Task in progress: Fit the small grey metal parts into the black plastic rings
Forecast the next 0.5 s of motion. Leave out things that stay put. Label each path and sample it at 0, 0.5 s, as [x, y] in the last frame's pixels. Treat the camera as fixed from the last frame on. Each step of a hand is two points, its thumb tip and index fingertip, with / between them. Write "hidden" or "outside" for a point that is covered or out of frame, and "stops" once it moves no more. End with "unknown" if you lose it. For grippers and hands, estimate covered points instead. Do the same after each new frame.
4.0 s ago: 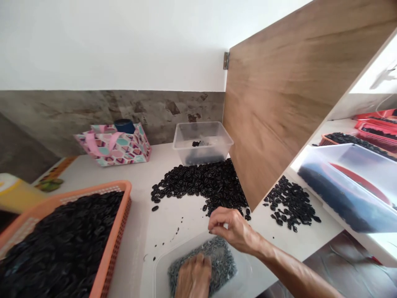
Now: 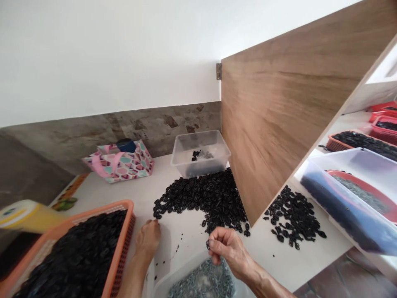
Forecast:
black oval plastic cap: [156, 220] [167, 230]
left hand: [164, 224]/[161, 222] [172, 224]/[168, 230]

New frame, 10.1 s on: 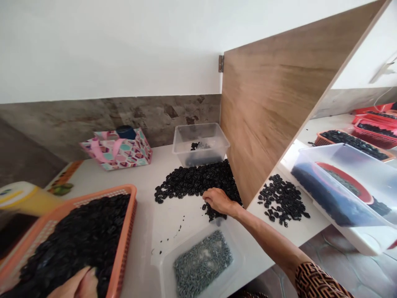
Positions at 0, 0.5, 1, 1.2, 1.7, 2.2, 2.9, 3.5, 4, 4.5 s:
black plastic ring: hidden hidden [212, 225] [211, 241] [206, 248] [203, 246] [202, 249] [208, 239] [219, 232] [221, 227]
small grey metal part: hidden hidden hidden [199, 257] [201, 248] [201, 245] [201, 248] hidden hidden hidden
right hand: [204, 200]/[203, 201] [201, 206]/[201, 201] [216, 227]/[211, 228] [211, 242]/[213, 243] [208, 244]/[209, 252] [207, 243]/[207, 254] [203, 247]/[207, 257] [212, 237]/[212, 245] [222, 231]/[221, 238] [226, 223]/[222, 231]

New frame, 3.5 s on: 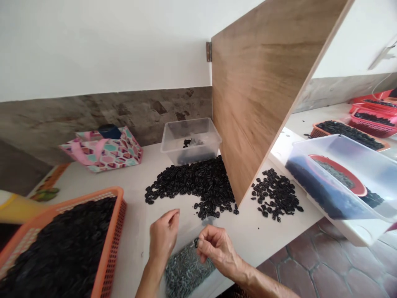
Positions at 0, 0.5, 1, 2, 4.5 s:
black plastic ring: [196, 243] [208, 234] [208, 229] [196, 245] [195, 252]
black oval plastic cap: hidden hidden [203, 238] [185, 254] [192, 255]
left hand: [180, 214]/[183, 214] [200, 204]/[197, 201] [202, 235]/[200, 230] [186, 260]/[181, 247] unknown
right hand: [198, 242]/[201, 248] [210, 234]/[212, 239] [212, 227]/[210, 233] [194, 244]/[201, 254] [193, 252]/[201, 260]

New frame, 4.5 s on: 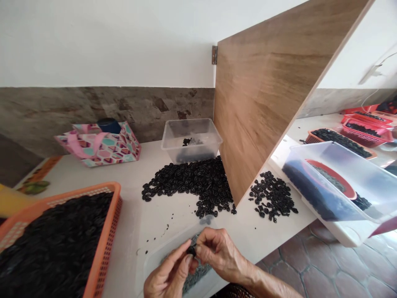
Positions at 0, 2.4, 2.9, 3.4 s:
black plastic ring: [195, 248] [199, 259] [195, 251] [186, 255]
black oval plastic cap: [192, 251] [198, 258] [195, 251] [185, 255]
right hand: [192, 248]/[200, 257] [201, 265]/[195, 254] [202, 248]/[190, 246] [185, 251]/[190, 246]

